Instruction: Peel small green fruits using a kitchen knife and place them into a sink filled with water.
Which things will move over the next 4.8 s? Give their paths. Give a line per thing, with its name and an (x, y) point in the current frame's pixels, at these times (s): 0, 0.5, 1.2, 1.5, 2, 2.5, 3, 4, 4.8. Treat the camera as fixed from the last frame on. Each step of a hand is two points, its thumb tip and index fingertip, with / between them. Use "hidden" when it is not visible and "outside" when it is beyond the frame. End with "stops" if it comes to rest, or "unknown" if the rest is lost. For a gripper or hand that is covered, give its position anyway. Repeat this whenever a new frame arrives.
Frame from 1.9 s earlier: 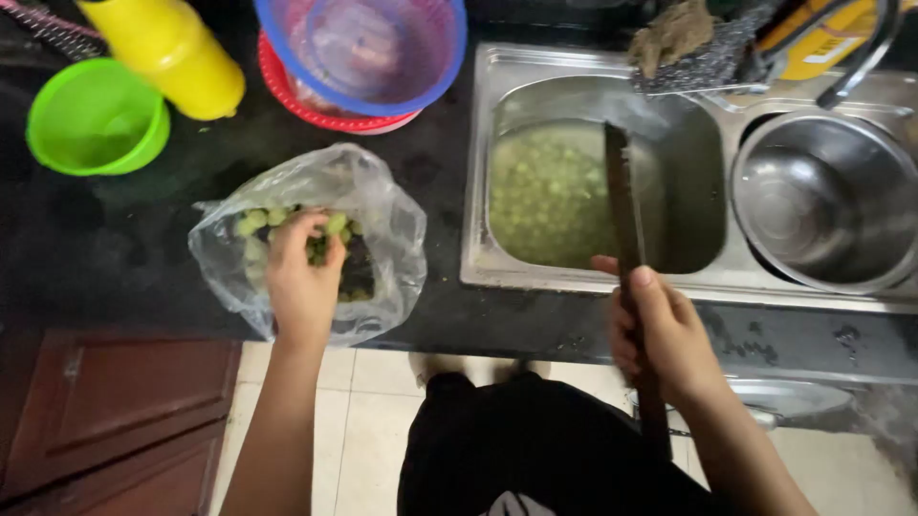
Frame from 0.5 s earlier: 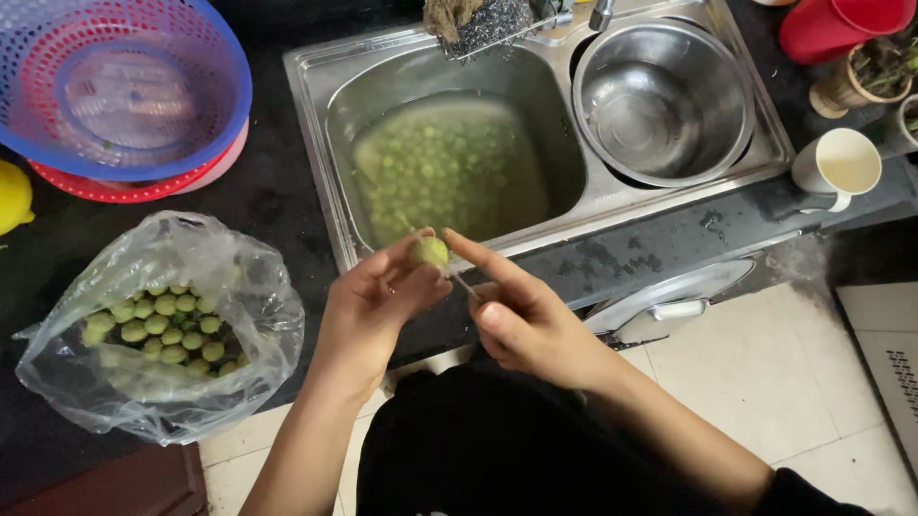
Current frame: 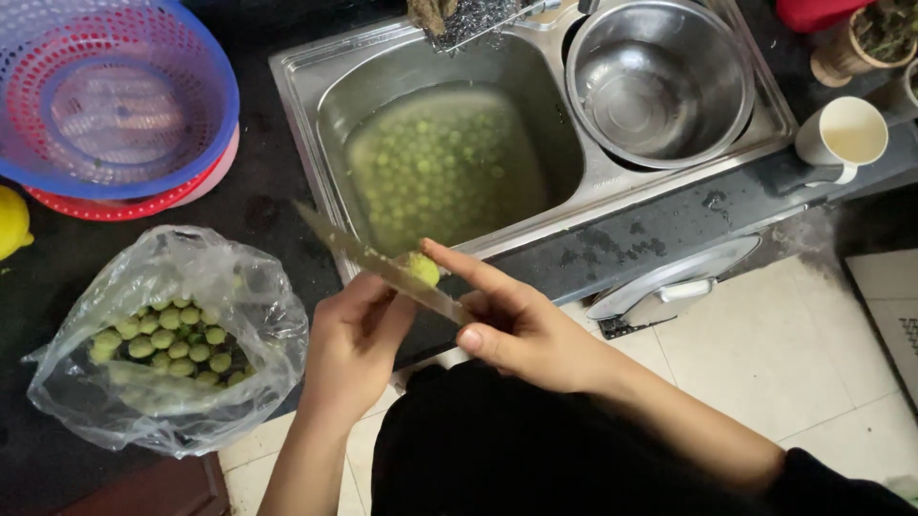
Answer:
large kitchen knife: (427, 295) (416, 298) (416, 273) (447, 247) (423, 276) (420, 283) (414, 283) (397, 300) (383, 302)
small green fruit: (419, 269) (423, 279) (424, 266) (401, 242) (417, 253) (426, 267) (417, 265) stops
left hand: (417, 295)/(422, 272) (410, 309)/(416, 264) (427, 278)/(430, 268) (397, 256)/(387, 227) (406, 261)/(413, 245) (428, 284)/(422, 280) (429, 289)/(401, 266) (388, 312)/(402, 279) (387, 287)/(416, 271)
right hand: (464, 335)/(432, 246) (457, 345)/(430, 264) (451, 302)/(424, 252) (476, 262)/(440, 230) (450, 311)/(429, 238) (454, 326)/(429, 254) (447, 330)/(421, 249) (436, 362)/(422, 271) (421, 358)/(414, 260)

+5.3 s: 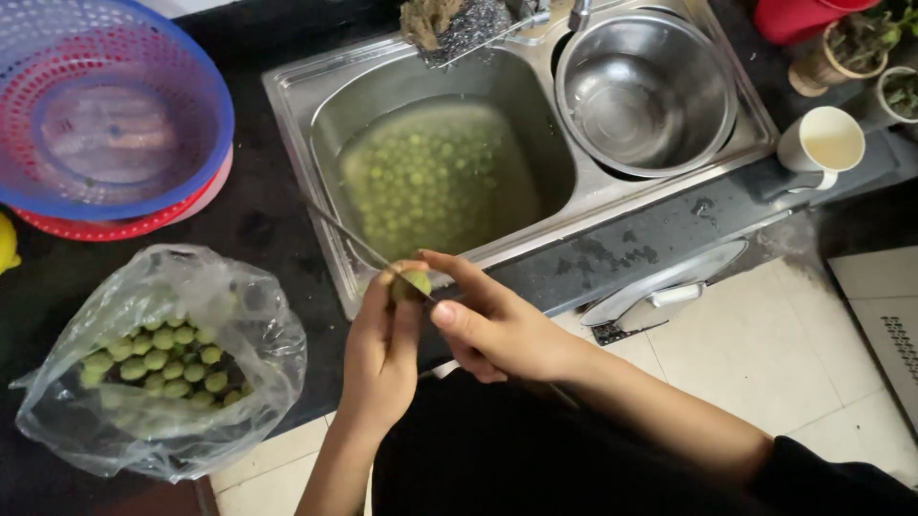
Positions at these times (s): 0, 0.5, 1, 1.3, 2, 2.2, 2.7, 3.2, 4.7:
large kitchen knife: (419, 291) (469, 241) (470, 241) (450, 247) (440, 263) (435, 268) (445, 256) (469, 248) (404, 303)
small green fruit: (412, 285) (426, 211) hidden hidden hidden hidden hidden hidden hidden
small green fruit: hidden hidden hidden hidden (156, 370) (173, 333) (353, 279) (383, 282) (415, 284)
left hand: (411, 295)/(426, 263) (404, 216)/(442, 219) (215, 283)/(206, 270) (150, 366)/(150, 360) (178, 359)/(143, 352) (172, 350)/(155, 328) (333, 298)/(371, 263) (377, 289)/(415, 259) (408, 312)/(412, 274)
right hand: (447, 306)/(421, 265) (481, 266)/(474, 209) (483, 244)/(459, 229) (463, 255)/(440, 238) (446, 269)/(422, 250) (445, 278)/(425, 255) (463, 283)/(431, 257) (488, 280)/(453, 254) (431, 358)/(419, 267)

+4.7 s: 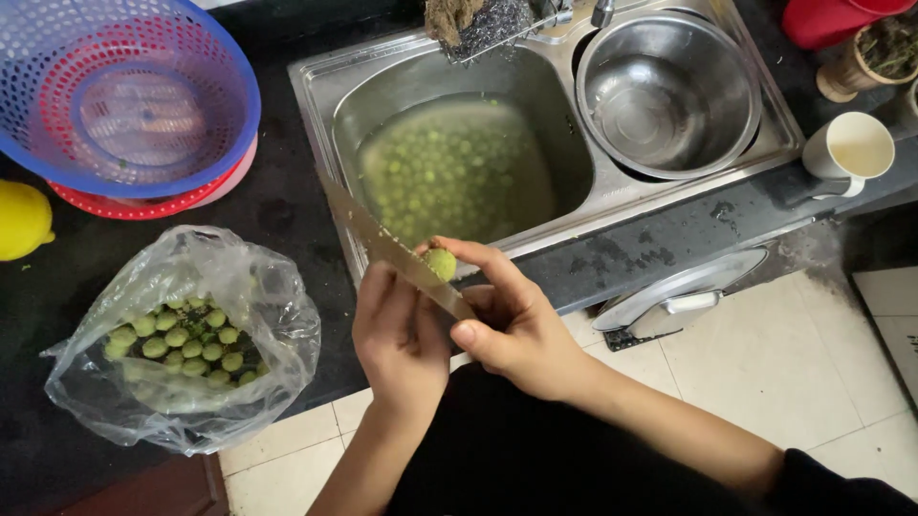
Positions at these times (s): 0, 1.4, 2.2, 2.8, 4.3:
large kitchen knife: (427, 281) (429, 275) (394, 297) (387, 330) (424, 288)
small green fruit: (438, 264) (435, 259) (422, 285) (424, 287) (431, 261)
left hand: (429, 292)/(436, 253) (425, 274)/(440, 260) (427, 299)/(433, 286) (405, 280)/(433, 290) (421, 291)/(427, 268)
right hand: (453, 336)/(442, 247) (458, 325)/(440, 244) (448, 354)/(423, 269) (445, 378)/(430, 278) (461, 340)/(438, 239)

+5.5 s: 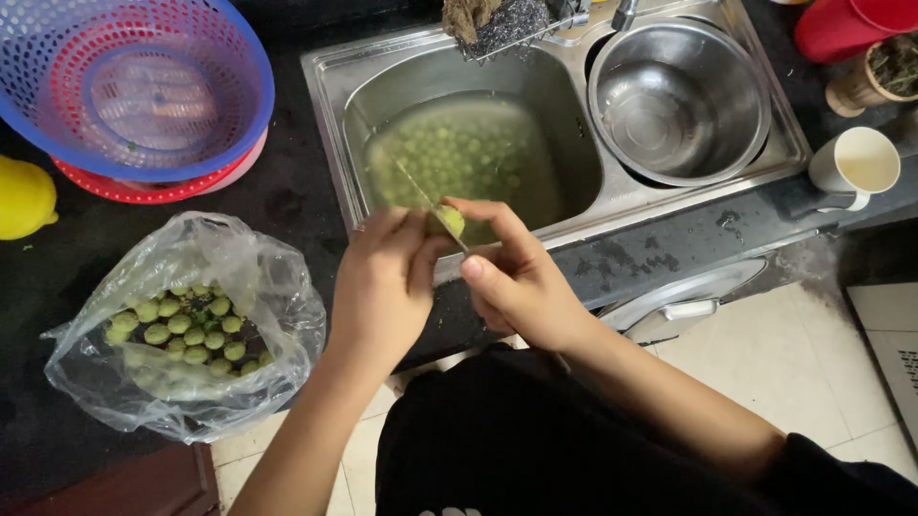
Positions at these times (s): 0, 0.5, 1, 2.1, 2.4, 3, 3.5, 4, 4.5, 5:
large kitchen knife: (459, 244) (424, 252) (487, 257) (485, 221) (484, 228) (403, 272) (431, 256) (431, 264) (436, 255) (434, 253)
small green fruit: hidden hidden hidden hidden hidden (314, 263) (406, 242) (407, 255) (418, 251) (417, 238)
left hand: (455, 242)/(438, 235) (431, 251)/(450, 249) (410, 195)/(430, 234) (184, 340)/(184, 330) (158, 319)/(152, 341) (279, 256)/(325, 262) (413, 254)/(431, 269) (430, 270)/(417, 250) (444, 268)/(421, 249) (431, 256)/(406, 233)
right hand: (475, 260)/(451, 206) (446, 292)/(451, 220) (488, 255)/(477, 197) (486, 220)/(465, 218) (482, 228)/(461, 227) (428, 302)/(396, 245) (465, 288)/(427, 233) (469, 300)/(427, 244) (474, 289)/(435, 241) (460, 276)/(423, 220)

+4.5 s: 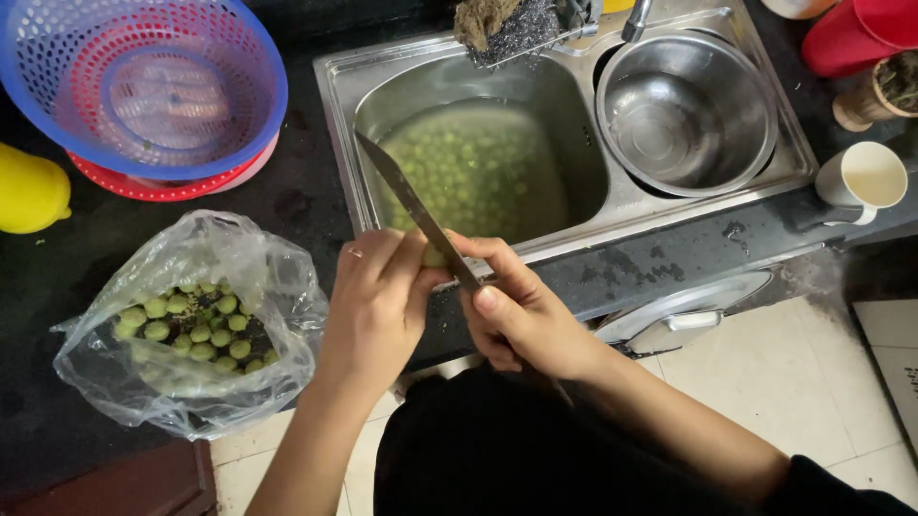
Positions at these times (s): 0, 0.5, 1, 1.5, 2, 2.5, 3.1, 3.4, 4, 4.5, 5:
large kitchen knife: (452, 258) (450, 256) (442, 262) (425, 302) (424, 284) (464, 281) (492, 242) (490, 248) (489, 241) (472, 243) (544, 222)
small green fruit: (435, 254) (434, 241) (434, 245) (436, 263) (440, 267) (452, 237) (463, 225) (464, 235) (463, 232) (478, 232) (446, 203)
left hand: (459, 272)/(437, 252) (447, 259)/(423, 236) (433, 253)/(436, 266) (406, 283)/(424, 285) (415, 269)/(427, 288) (431, 231)/(437, 235) (467, 239)/(476, 247) (473, 244)/(476, 251) (474, 242)/(470, 231) (458, 241)/(480, 260) (391, 158)/(397, 161)
right hand: (488, 293)/(451, 245) (475, 280)/(440, 223) (460, 284)/(440, 230) (450, 344)/(431, 247) (466, 310)/(434, 238) (488, 323)/(468, 216) (514, 264)/(482, 213) (510, 274)/(480, 220) (505, 234)/(473, 234) (485, 283)/(480, 210) (560, 198)/(531, 248)

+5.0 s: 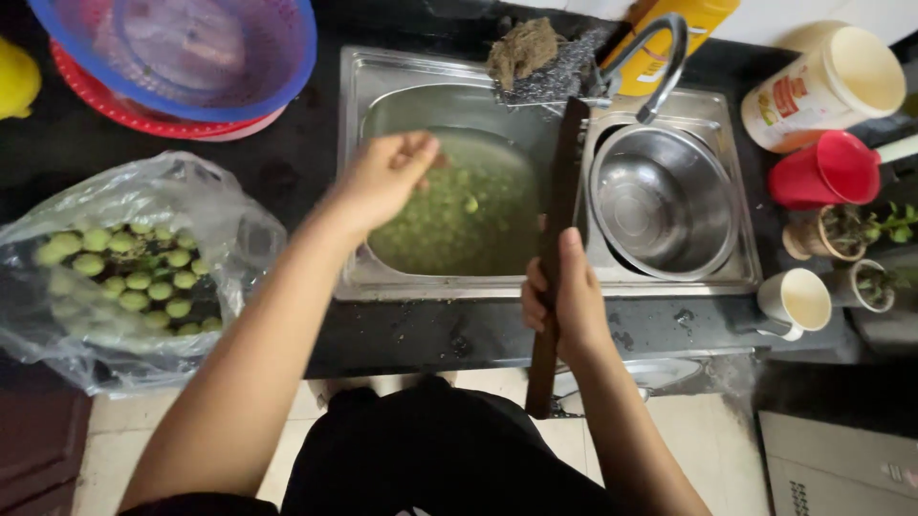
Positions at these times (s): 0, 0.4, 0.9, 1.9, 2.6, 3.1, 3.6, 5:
large kitchen knife: (558, 251) (547, 256) (517, 261) (541, 259) (541, 261) (506, 272) (493, 268) (513, 272)
small green fruit: hidden hidden hidden (464, 236) (467, 230) (493, 246) (499, 257) (509, 243)
left hand: (435, 146)/(436, 152) (162, 232)/(167, 233) (238, 251)/(221, 243) (444, 259)/(461, 202) (455, 239)/(469, 213) (485, 261)/(490, 249) (489, 271)/(499, 242) (499, 252)/(520, 249)
right hand: (580, 233)/(537, 272) (562, 234)/(526, 232) (520, 237)/(493, 242) (549, 273)/(511, 245) (548, 291)/(526, 242) (517, 316)/(513, 237) (515, 321)/(506, 247) (522, 310)/(519, 240)

